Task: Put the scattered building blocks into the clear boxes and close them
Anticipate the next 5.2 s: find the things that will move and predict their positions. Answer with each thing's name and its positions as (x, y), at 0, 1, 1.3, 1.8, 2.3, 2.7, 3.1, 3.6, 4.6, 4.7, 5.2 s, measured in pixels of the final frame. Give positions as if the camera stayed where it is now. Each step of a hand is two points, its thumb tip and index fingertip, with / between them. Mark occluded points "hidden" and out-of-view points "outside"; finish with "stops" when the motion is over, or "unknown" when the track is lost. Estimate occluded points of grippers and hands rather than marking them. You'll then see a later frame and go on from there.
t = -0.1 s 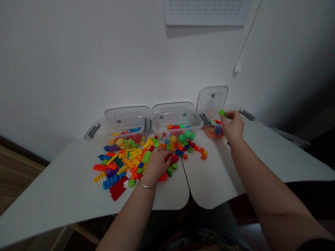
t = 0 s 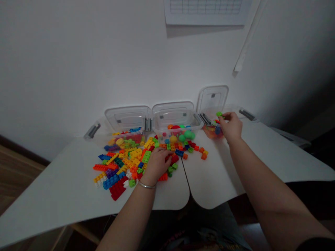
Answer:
long lime green block: (220, 114) (215, 122) (215, 122) (215, 122) (215, 122) (215, 122) (215, 122) (215, 122) hidden hidden hidden
orange block: (196, 148) hidden hidden (197, 145) (214, 131) (229, 113) (224, 119) hidden hidden hidden hidden
small orange block: (202, 150) (202, 150) (202, 150) (202, 150) (202, 150) (202, 150) (202, 150) (202, 150) (196, 149) (198, 146) (221, 114)
right hand: (219, 116)/(222, 116) (194, 151)/(194, 144) (196, 150)/(192, 144) (196, 147)/(194, 142) (211, 134)/(213, 129) (228, 115)/(227, 111) (223, 119)/(223, 118) (209, 134)/(208, 131) (196, 152)/(192, 146) (197, 150)/(194, 144) (218, 116)/(221, 112)

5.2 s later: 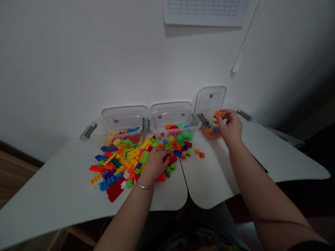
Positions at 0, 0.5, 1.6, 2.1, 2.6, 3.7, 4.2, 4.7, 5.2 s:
small yellow block: (197, 151) (197, 151) (196, 151) (198, 146) (220, 114) hidden hidden hidden hidden
small orange block: (202, 155) (202, 155) (202, 155) (202, 155) (202, 155) (197, 153) (200, 148) (221, 108) (215, 115)
right hand: (216, 116)/(219, 112) (215, 119)/(215, 115) (194, 153)/(192, 149) (197, 148)/(196, 142) (219, 116)/(219, 113) (197, 155)/(191, 151) (198, 150)/(197, 146) (218, 110)/(222, 106) (214, 116)/(213, 112)

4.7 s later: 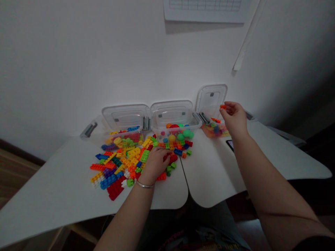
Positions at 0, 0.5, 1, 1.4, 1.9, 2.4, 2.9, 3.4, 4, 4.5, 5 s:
small orange block: (223, 107) (217, 114) hidden hidden hidden hidden hidden hidden hidden hidden hidden
red block: (189, 144) (189, 144) (190, 143) (191, 143) (196, 148) (213, 128) (221, 110) hidden hidden hidden hidden
small dark blue block: (186, 146) (186, 146) (186, 146) (186, 146) (186, 146) (186, 146) (186, 146) (186, 146) (190, 148) (193, 149) (197, 146)
right hand: (219, 109)/(223, 104) (215, 115)/(214, 111) (193, 142)/(187, 141) (193, 147)/(188, 146) (195, 149)/(194, 147) (210, 130)/(211, 126) (218, 112)/(221, 107) (218, 115)/(216, 113) (185, 153)/(183, 150) (198, 153)/(189, 148) (194, 149)/(193, 146)

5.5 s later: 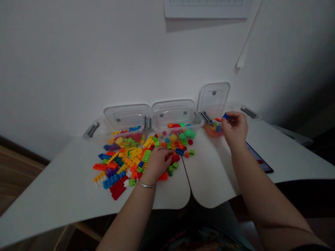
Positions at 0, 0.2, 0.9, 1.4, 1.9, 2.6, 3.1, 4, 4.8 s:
small dark blue block: (226, 117) (229, 107) hidden hidden hidden hidden hidden hidden hidden
small orange block: (186, 154) (186, 154) (186, 154) (186, 154) (188, 151) (206, 133) (225, 112) hidden hidden
right hand: (223, 119)/(226, 115) (226, 110)/(229, 106) (219, 118)/(220, 112) (188, 153)/(185, 149) (189, 153)/(186, 149) (204, 137)/(204, 128) (222, 113)/(223, 109) (191, 153)/(188, 147) (189, 155)/(189, 151)

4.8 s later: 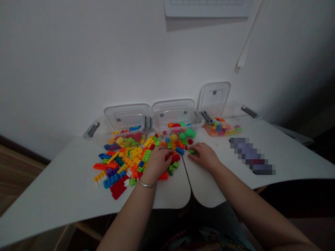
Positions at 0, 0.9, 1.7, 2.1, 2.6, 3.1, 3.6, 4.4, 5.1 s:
small lime green block: (192, 151) (223, 111) hidden hidden hidden hidden hidden hidden hidden
small red block: (190, 142) (190, 142) (190, 142) (191, 143) (193, 145) (196, 143) (228, 108) hidden hidden
right hand: (189, 155)/(189, 150) (220, 113)/(222, 110) (195, 141)/(191, 138) (193, 148)/(188, 143) (194, 148)/(191, 145) (195, 145)/(193, 140) (225, 111)/(227, 105) (191, 148)/(187, 144) (192, 152)/(190, 148)

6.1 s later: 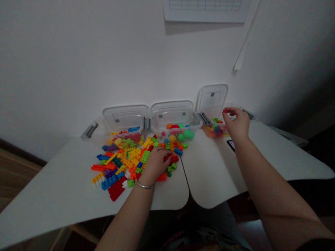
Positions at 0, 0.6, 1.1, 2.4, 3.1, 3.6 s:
small lime green block: (185, 146) (185, 146) (185, 146) (195, 144) hidden hidden
right hand: (224, 114)/(224, 110) (228, 119)/(224, 115) (187, 151)/(182, 144) (193, 147)/(191, 140) (222, 117)/(224, 110) (189, 145)/(185, 143)

